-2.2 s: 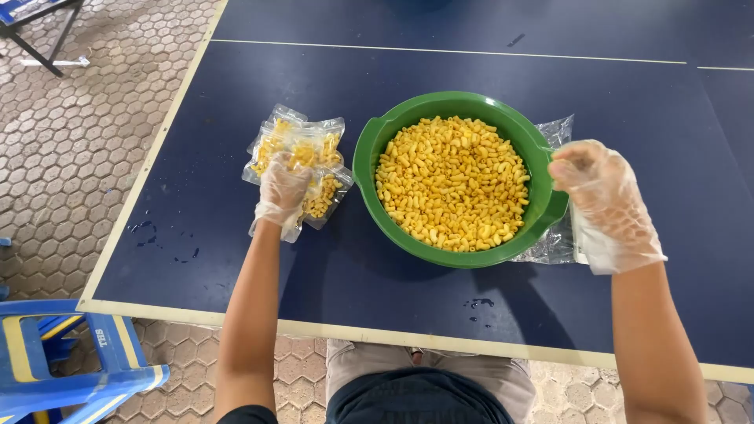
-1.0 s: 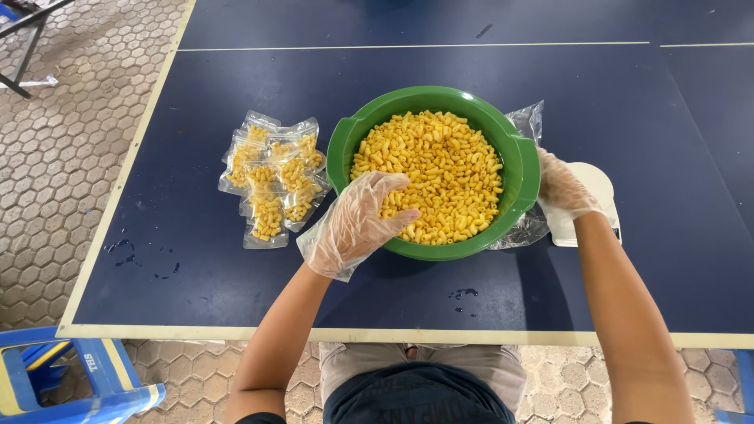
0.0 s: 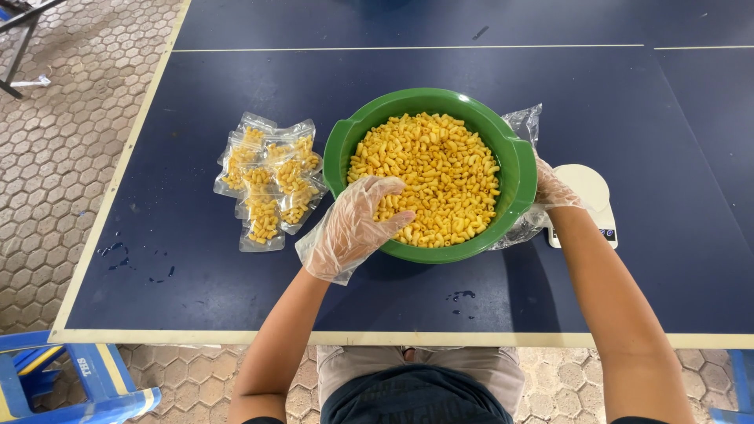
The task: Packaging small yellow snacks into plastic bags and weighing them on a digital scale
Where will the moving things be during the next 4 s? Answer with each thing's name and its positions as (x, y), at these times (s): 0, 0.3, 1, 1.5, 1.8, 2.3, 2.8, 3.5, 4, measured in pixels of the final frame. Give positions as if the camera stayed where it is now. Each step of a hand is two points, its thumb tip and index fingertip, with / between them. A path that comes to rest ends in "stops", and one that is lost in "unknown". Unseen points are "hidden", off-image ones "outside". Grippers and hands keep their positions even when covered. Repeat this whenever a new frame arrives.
clear plastic zip pouch: hidden hidden (576, 137) (476, 155) (439, 164) (438, 189) (437, 193) (436, 198) (434, 203)
left hand: (415, 219)/(403, 189) (416, 219)/(404, 190) (418, 212)/(409, 183) (497, 221)/(434, 110) (477, 200)/(431, 121) (471, 226)/(444, 140) (461, 231)/(445, 148) (461, 216)/(441, 152) (461, 245)/(443, 157)
right hand: (527, 189)/(518, 176) (522, 178)/(513, 168) (607, 148)/(592, 144) (492, 145)/(496, 151) (463, 154)/(465, 147) (446, 193)/(448, 176) (442, 189)/(441, 178) (443, 202)/(449, 208) (450, 200)/(437, 204)

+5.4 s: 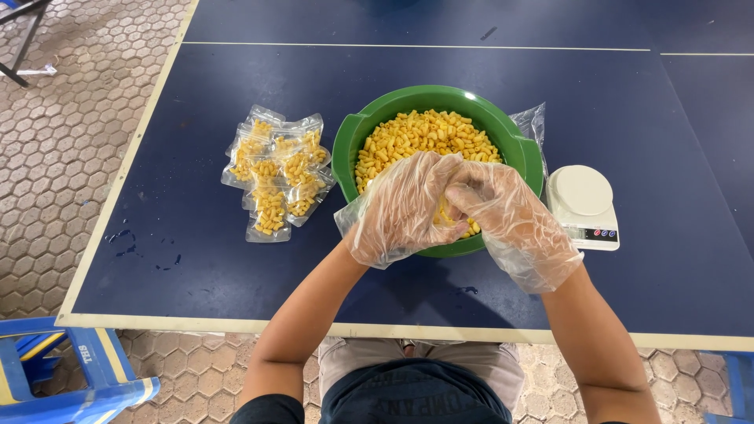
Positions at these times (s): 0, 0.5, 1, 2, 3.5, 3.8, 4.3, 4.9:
clear plastic zip pouch: (447, 203) (448, 200) (441, 184) (443, 143) (446, 143) (452, 141) (445, 143) (450, 183)
left hand: (470, 234)/(461, 164) (464, 237)/(458, 159) (469, 233)/(444, 132) (442, 186)/(430, 193) (448, 192)/(427, 192) (450, 187)/(437, 187) (465, 215)/(456, 150) (469, 208)/(461, 153)
right hand: (441, 192)/(444, 202) (451, 196)/(455, 203) (461, 186)/(464, 203) (447, 176)/(447, 189) (448, 171)/(462, 191) (449, 173)/(461, 183) (455, 168)/(454, 175) (449, 180)/(451, 187)

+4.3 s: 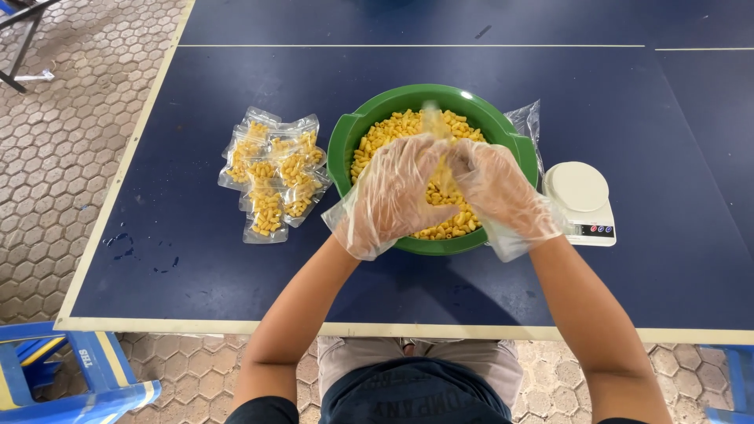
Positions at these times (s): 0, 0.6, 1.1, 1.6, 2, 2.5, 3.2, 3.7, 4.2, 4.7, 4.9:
clear plastic zip pouch: (438, 141) (444, 181) (449, 185) (448, 183) (443, 178) (442, 170) (433, 172) (417, 166) (404, 154) (389, 149) (396, 150)
left hand: (459, 212)/(449, 148) (463, 205)/(454, 151) (459, 204)/(453, 165) (444, 201)/(447, 147) (436, 203)/(440, 139) (443, 216)/(434, 129) (448, 197)/(433, 155) (441, 187)/(425, 136) (438, 179)/(409, 114) (432, 173)/(394, 107) (434, 177)/(400, 114)
right hand: (449, 165)/(447, 172) (442, 177)/(444, 185) (442, 191)/(449, 202) (450, 177)/(454, 189) (449, 178)/(452, 189) (453, 174)/(455, 183) (433, 172)/(439, 171) (443, 131)/(444, 153) (412, 190)/(414, 177) (393, 174)/(404, 137) (406, 162)/(416, 142)

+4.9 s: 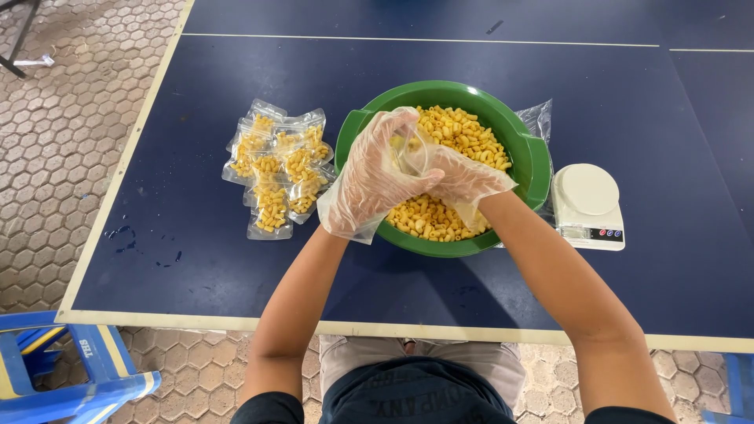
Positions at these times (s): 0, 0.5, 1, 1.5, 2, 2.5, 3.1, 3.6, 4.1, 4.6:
clear plastic zip pouch: (409, 151) (434, 151) (447, 134) (446, 132) (436, 127) (441, 129) (445, 136) (417, 130) (426, 134) (446, 144)
left hand: (448, 180)/(415, 113) (463, 176)/(435, 130) (470, 147)/(445, 124) (469, 145)/(440, 123) (465, 139)/(432, 97) (467, 140)/(438, 92) (472, 156)/(445, 98) (457, 149)/(412, 99) (461, 155)/(420, 105) (475, 157)/(451, 120)
right hand: (417, 162)/(427, 142) (447, 123)/(453, 126) (449, 121)/(445, 116) (443, 101)/(444, 99) (462, 124)/(444, 120) (453, 125)/(453, 116) (439, 153)/(445, 143) (426, 184)/(442, 169) (456, 151)/(447, 140) (450, 121)/(451, 133)

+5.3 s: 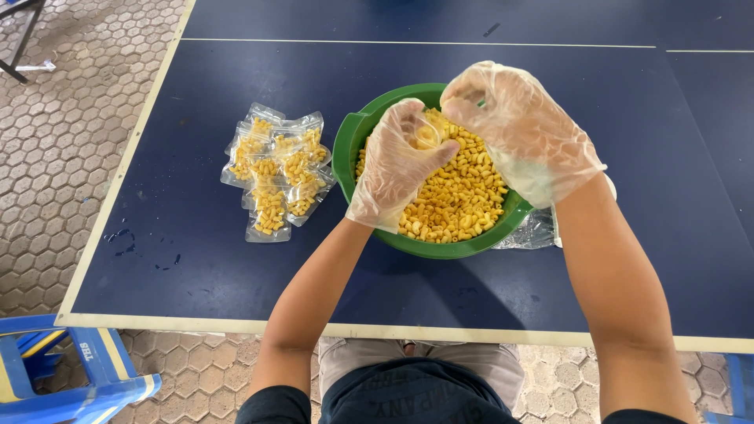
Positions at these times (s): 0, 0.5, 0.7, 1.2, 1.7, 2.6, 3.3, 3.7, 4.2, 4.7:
clear plastic zip pouch: (425, 134) (434, 134) (430, 134) (406, 149) (404, 152) (427, 134) (428, 134) (426, 131) (426, 130) (437, 140)
left hand: (456, 142)/(423, 107) (457, 149)/(425, 105) (463, 151)/(428, 103) (428, 130)/(403, 98) (429, 136)/(410, 102) (456, 150)/(429, 111) (456, 152)/(426, 102) (444, 150)/(417, 112) (451, 156)/(412, 93) (455, 163)/(429, 109)
right hand: (448, 103)/(443, 114) (449, 149)/(445, 146) (432, 133)/(430, 133) (426, 197)/(432, 173) (436, 153)/(433, 154) (434, 146)/(441, 157) (440, 144)/(437, 151) (466, 100)/(449, 106) (454, 204)/(449, 196) (469, 116)/(469, 122)

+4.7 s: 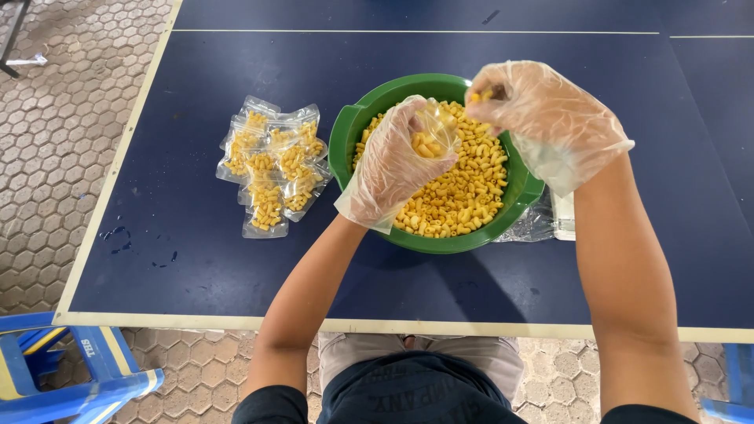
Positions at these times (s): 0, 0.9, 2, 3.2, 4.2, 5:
clear plastic zip pouch: (434, 133) (422, 118) (421, 142) (434, 136) (603, 179) (599, 180)
left hand: (452, 157)/(425, 102) (453, 133)/(416, 94) (420, 106)/(423, 102) (404, 100)/(419, 100) (420, 135)/(418, 125) (416, 135)/(412, 123)
right hand: (466, 108)/(466, 115) (433, 129)/(437, 115) (431, 121)/(426, 111) (457, 99)/(461, 120) (604, 149)/(605, 147) (626, 201)/(610, 169)

